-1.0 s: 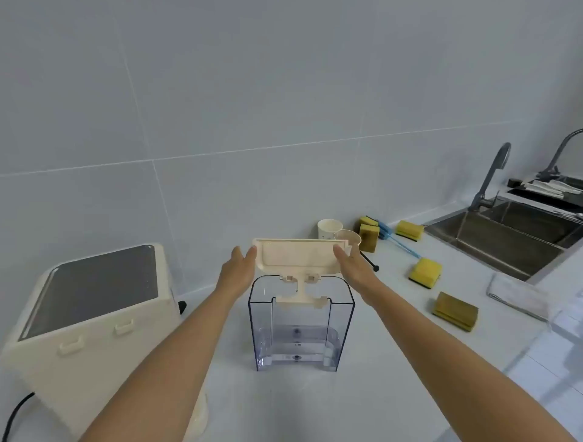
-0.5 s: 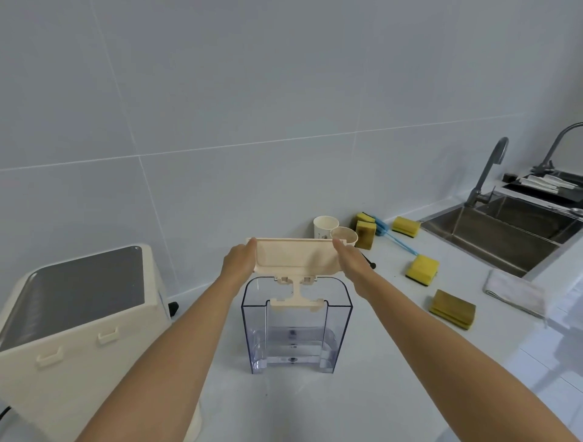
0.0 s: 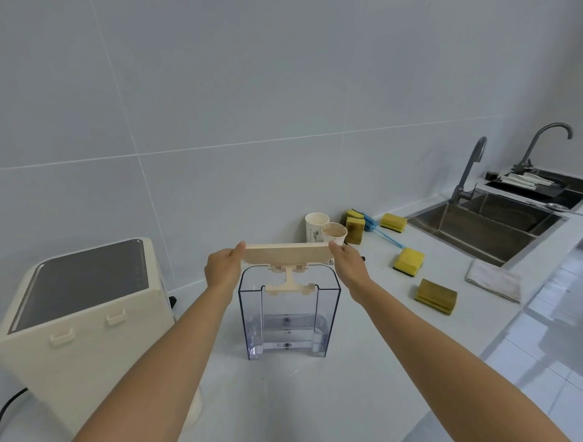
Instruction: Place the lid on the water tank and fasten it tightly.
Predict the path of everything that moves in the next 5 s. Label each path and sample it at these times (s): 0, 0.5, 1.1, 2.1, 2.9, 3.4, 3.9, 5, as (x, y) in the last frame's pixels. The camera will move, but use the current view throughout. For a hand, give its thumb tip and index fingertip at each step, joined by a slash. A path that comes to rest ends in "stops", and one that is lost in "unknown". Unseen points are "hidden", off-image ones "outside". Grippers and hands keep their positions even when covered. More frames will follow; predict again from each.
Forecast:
cream water tank lid: (288, 253) (289, 271) (288, 276) (284, 279) (273, 296) (277, 293) (277, 296) (271, 300)
clear plastic water tank: (289, 315) (289, 315) (289, 315) (289, 326) (274, 362) (277, 364) (272, 366) (273, 352)
left hand: (242, 241)/(242, 257) (240, 275)/(241, 273) (247, 290)/(224, 282) (285, 281)/(235, 289) (271, 277)/(262, 273) (303, 311)/(252, 279) (294, 318)/(260, 298) (252, 335)/(215, 283)
right hand: (332, 241)/(328, 246) (337, 271)/(332, 272) (333, 274)/(346, 268) (307, 276)/(317, 274) (277, 311)/(297, 314) (258, 267)/(256, 255) (258, 269)/(255, 268) (299, 307)/(314, 270)

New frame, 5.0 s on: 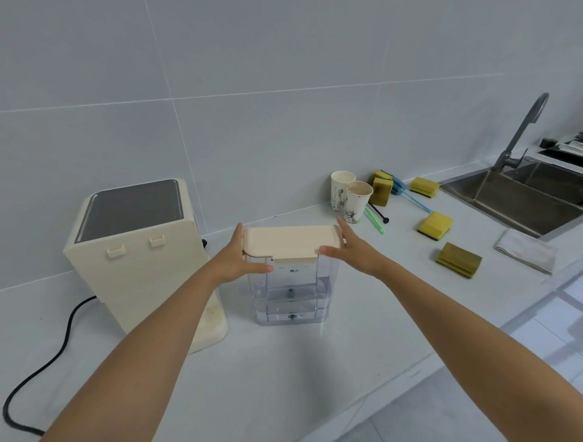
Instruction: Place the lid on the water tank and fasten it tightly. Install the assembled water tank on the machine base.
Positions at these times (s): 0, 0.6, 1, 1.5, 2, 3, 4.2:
cream water tank lid: (291, 241) (293, 242) (283, 243) (208, 228) (138, 231) (138, 240) (142, 246)
clear plastic water tank: (291, 290) (293, 290) (284, 294) (217, 290) (150, 296) (151, 302) (155, 306)
left hand: (273, 267)/(242, 222) (274, 276)/(254, 245) (265, 282)/(243, 250) (187, 279)/(166, 244) (113, 291)/(96, 254) (112, 296)/(99, 260) (118, 303)/(102, 268)
right hand: (318, 248)/(335, 218) (312, 284)/(323, 247) (308, 284)/(313, 247) (246, 273)/(250, 238) (179, 279)/(187, 240) (177, 285)/(182, 249) (178, 292)/(188, 253)

